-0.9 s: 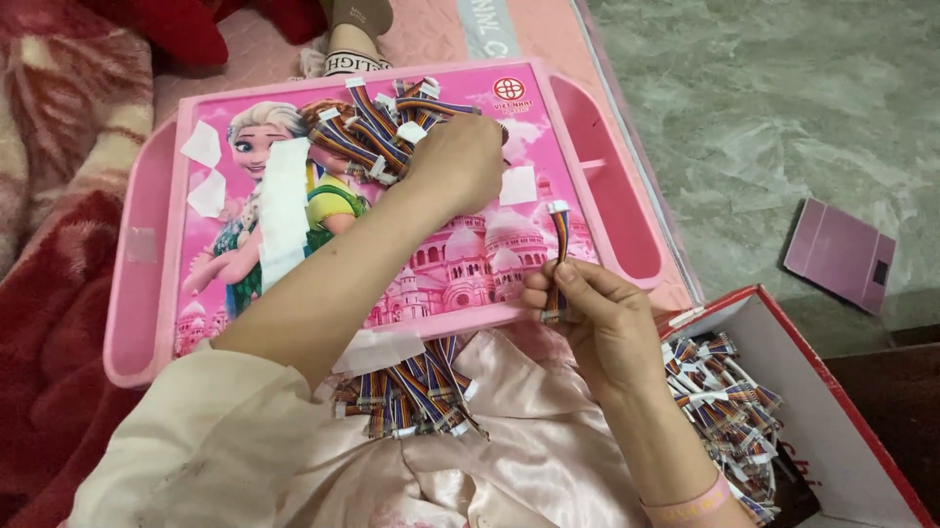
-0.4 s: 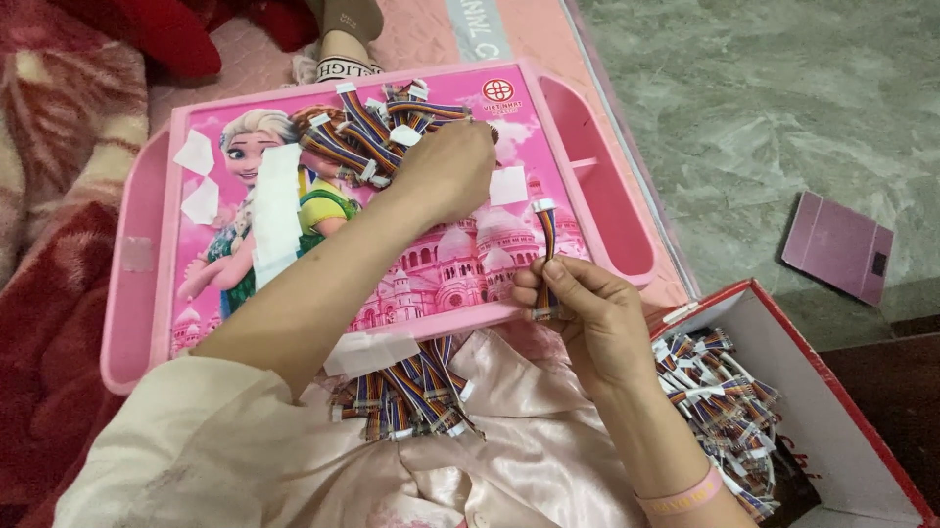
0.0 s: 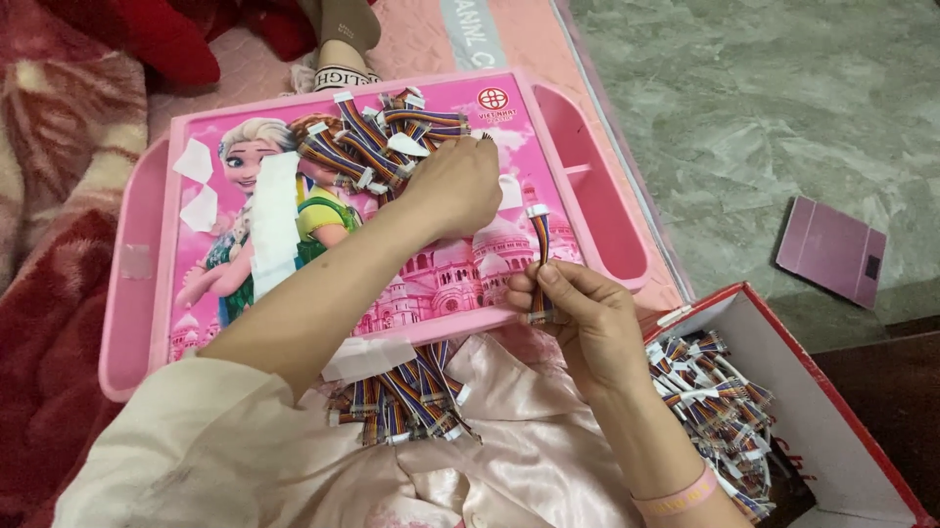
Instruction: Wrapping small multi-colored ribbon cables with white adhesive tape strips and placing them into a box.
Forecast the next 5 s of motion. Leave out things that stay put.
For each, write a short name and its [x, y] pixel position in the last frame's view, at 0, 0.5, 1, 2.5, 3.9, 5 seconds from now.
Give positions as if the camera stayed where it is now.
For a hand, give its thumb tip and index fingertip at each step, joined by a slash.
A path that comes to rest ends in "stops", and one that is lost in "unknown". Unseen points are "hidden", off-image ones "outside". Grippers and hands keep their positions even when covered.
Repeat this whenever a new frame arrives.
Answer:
multi-colored ribbon cable: [542, 264] [548, 261] [548, 287] [465, 296] [477, 386] [434, 409]
white tape strip: [508, 192] [508, 192] [488, 280] [467, 316] [465, 395] [437, 405]
left hand: [492, 182]/[481, 173] [485, 183]/[491, 154] [482, 273]/[475, 222] [475, 323]/[443, 350] [439, 414]/[391, 428] [423, 410]/[425, 399]
right hand: [544, 268]/[532, 266] [547, 265]/[533, 262] [550, 307]/[534, 314] [486, 354]/[479, 313] [469, 409]/[463, 355] [446, 399]/[444, 389]

